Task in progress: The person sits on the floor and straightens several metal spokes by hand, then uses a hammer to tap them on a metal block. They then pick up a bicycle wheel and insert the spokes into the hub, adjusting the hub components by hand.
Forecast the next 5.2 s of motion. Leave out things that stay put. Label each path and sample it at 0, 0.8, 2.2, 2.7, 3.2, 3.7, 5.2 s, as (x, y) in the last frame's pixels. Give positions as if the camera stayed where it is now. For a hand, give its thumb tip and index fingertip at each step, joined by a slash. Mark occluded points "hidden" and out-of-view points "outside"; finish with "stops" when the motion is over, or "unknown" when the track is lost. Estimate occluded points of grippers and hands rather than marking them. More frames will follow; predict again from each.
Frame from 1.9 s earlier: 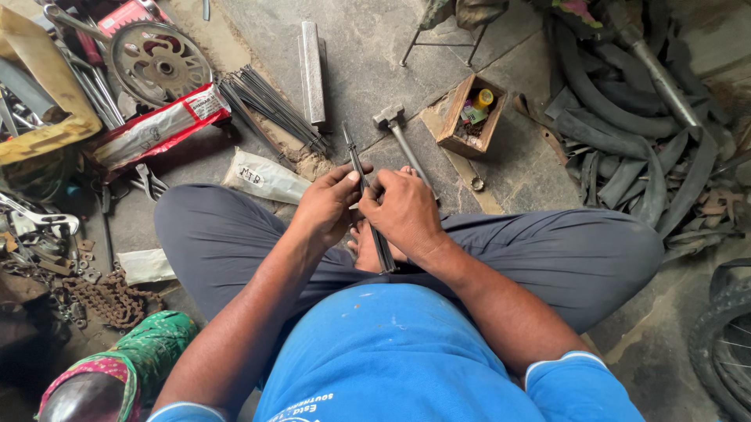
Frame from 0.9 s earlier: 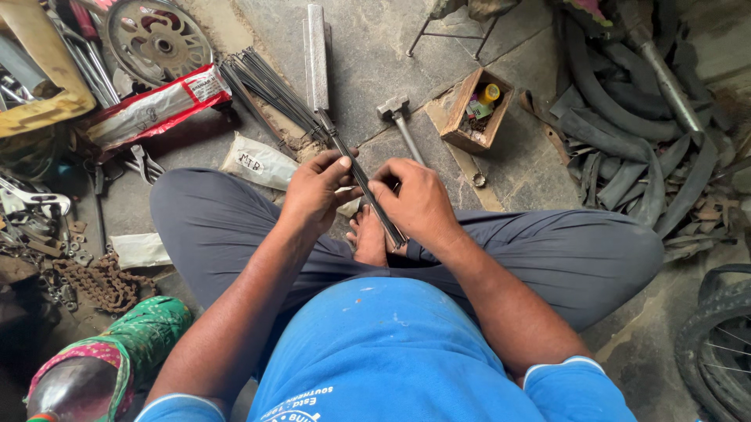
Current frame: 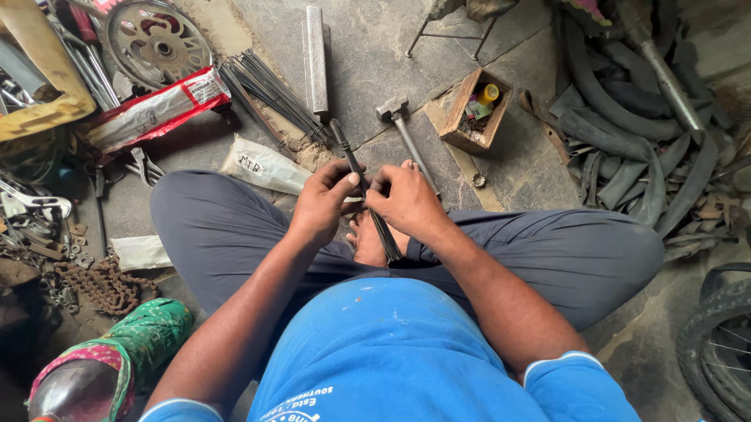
thin bundle of dark spokes: (365, 191) (366, 200) (383, 186) (389, 188) (382, 174) stops
left hand: (355, 176)/(362, 169) (348, 169)/(361, 163) (386, 167)/(384, 162) (391, 165)/(397, 164) (388, 146)/(399, 155) (393, 146)/(404, 142) (398, 147)/(400, 168)
right hand: (371, 193)/(380, 192) (377, 174)/(377, 169) (392, 103)/(391, 103) (408, 105)/(401, 111) (409, 101)/(415, 105) (418, 98)/(415, 101) (445, 83)/(445, 85)

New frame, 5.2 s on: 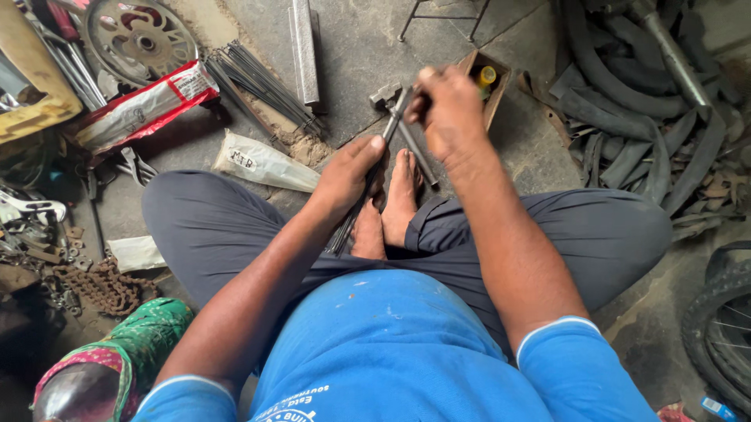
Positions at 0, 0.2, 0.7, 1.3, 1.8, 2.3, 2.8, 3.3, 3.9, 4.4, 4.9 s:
thin bundle of dark spokes: (373, 170) (376, 181) (381, 172) (379, 173) (346, 203) (352, 156) (363, 143) stops
single metal spoke: hidden (425, 96) (450, 82) (442, 87) (598, 35) (435, 86) (365, 80) (307, 56) (306, 51) stops
metal hammer: (407, 137) (407, 137) (407, 137) (407, 137) (407, 137) (407, 137) (402, 115) (399, 100) (334, 29) (328, 30) (322, 28)
left hand: (378, 144)/(382, 166) (383, 156)/(389, 175) (375, 194)/(376, 186) (372, 191)/(376, 200) (347, 210)/(349, 220) (363, 164)/(357, 162) (364, 143)/(367, 145) (318, 99)/(319, 104) (312, 103)/(314, 108) stops
right hand: (424, 74)/(425, 77) (451, 57)/(451, 61) (479, 42)/(475, 46) (464, 54)/(460, 59) outside (442, 71)/(433, 66) (357, 71)/(355, 71) (381, 104)/(402, 88) (332, 38)/(337, 26) (329, 41)/(332, 17) (324, 33)/(326, 12)

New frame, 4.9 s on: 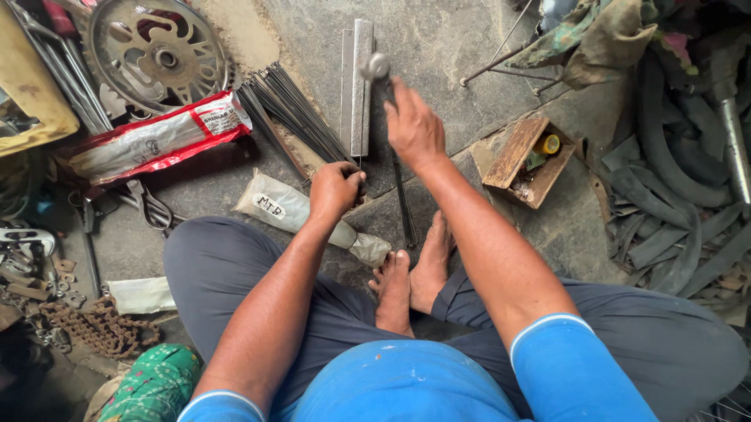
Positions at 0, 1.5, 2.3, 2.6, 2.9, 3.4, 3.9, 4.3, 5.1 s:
thin bundle of dark spokes: (401, 197) (401, 197) (401, 197) (401, 197) (386, 175) (376, 188) (369, 209) (359, 227) (370, 232)
single metal spoke: (361, 111) (361, 113) (370, 128) hidden hidden hidden hidden hidden hidden
metal hammer: (385, 89) (398, 103) (441, 145) (469, 169) stops
left hand: (363, 173)/(364, 178) (362, 172)/(361, 177) (376, 181)/(374, 184) (399, 203)/(395, 197) (378, 206)/(374, 206) (384, 208)/(382, 192) (364, 214)/(382, 207) (346, 221)/(359, 206) (366, 241)/(380, 213)
right hand: (390, 101)/(395, 76) (397, 116)/(404, 95) (433, 144)/(442, 137) (386, 163)/(388, 170) (394, 192)/(407, 186) (383, 198)/(388, 194) (397, 230)/(398, 220) (417, 312)/(408, 276) (412, 332)/(404, 296)

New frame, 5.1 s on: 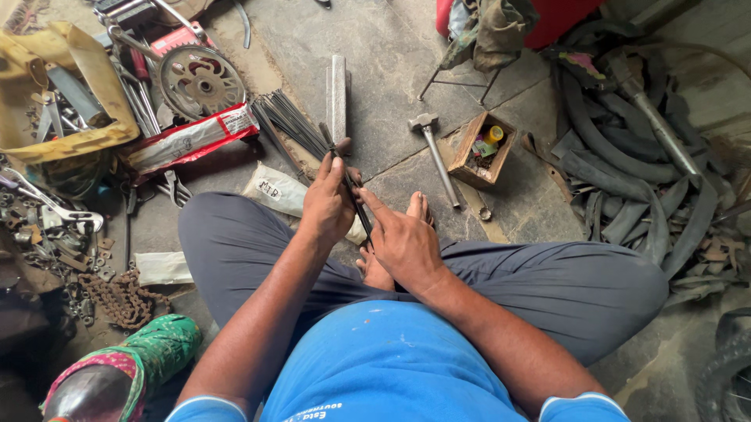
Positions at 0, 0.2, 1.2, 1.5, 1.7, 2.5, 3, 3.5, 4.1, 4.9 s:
thin bundle of dark spokes: (349, 188) (349, 188) (351, 193) (353, 189) (356, 184) (344, 193) (340, 213) (282, 144) (275, 149) (292, 163)
left hand: (335, 160)/(346, 143) (340, 161)/(349, 145) (345, 156)/(356, 165) (347, 155)/(361, 162) (353, 161)/(368, 165) (317, 159)/(334, 169) (305, 168)/(319, 177) (290, 135)/(268, 125) (278, 137)/(278, 141) (294, 140)/(295, 140)
right hand: (375, 224)/(364, 189) (374, 226)/(364, 190) (374, 225)/(365, 191) (367, 219)/(358, 184) (369, 209)/(363, 176) (368, 210)/(375, 210) (349, 189)/(348, 203) (311, 143)/(310, 138) (313, 138)/(316, 120) (300, 149)/(314, 138)

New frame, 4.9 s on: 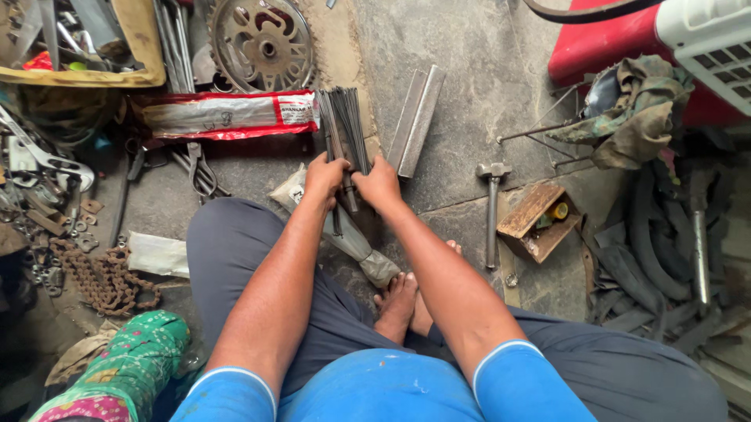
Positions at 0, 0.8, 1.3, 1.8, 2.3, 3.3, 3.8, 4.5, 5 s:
thick bundle of dark spokes: (349, 135) (355, 149) (355, 147) (356, 148) (370, 148) (384, 151) (360, 140) (314, 155) (293, 154)
white packet marked MTB: (343, 231) (343, 231) (343, 231) (343, 231) (343, 231) (341, 230) (308, 181) (290, 177) (288, 179)
left hand: (348, 156)/(347, 154) (356, 163)/(358, 159) (349, 159)/(350, 159) (353, 159)/(357, 159) (347, 151)/(346, 142) (337, 191)/(340, 187) (276, 159)/(271, 157) (238, 168)/(237, 164) (252, 166)/(249, 159)
right hand: (350, 169)/(368, 157) (361, 176)/(360, 157) (359, 181)/(378, 139) (356, 177)/(364, 153) (366, 177)/(372, 154) (382, 189)/(385, 176) (380, 198)/(379, 170) (352, 204)/(350, 176) (338, 203)/(337, 171)

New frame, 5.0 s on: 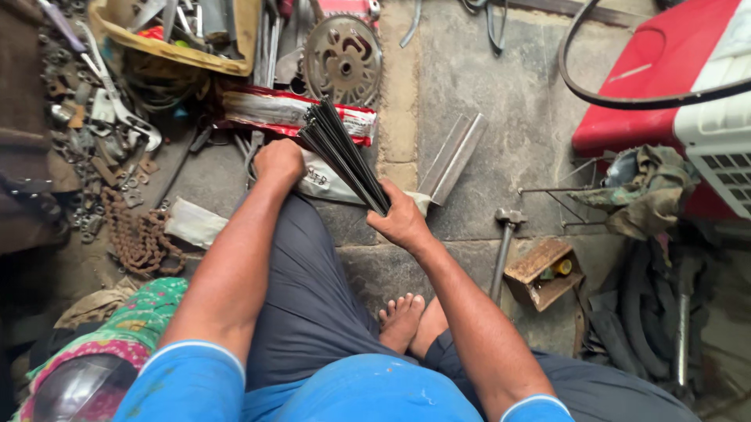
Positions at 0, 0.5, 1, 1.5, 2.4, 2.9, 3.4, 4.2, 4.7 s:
thick bundle of dark spokes: (347, 158) (315, 152) (283, 159) (326, 181) (417, 280) stops
white packet marked MTB: (329, 181) (282, 167) (284, 158) (315, 189) (380, 229) hidden hidden hidden hidden
small wooden box: (544, 273) (544, 273) (544, 273) (544, 273) (544, 273) (544, 273) (544, 273) (545, 282) (575, 315)
left hand: (296, 163)/(293, 156) (252, 146)/(240, 128) (251, 147)/(246, 132) (289, 145)/(285, 125) unknown
right hand: (370, 212)/(375, 183) (349, 205)/(349, 172) (333, 203)/(331, 174) (353, 217)/(349, 181) (514, 406)/(494, 381) outside/(446, 416) outside outside outside

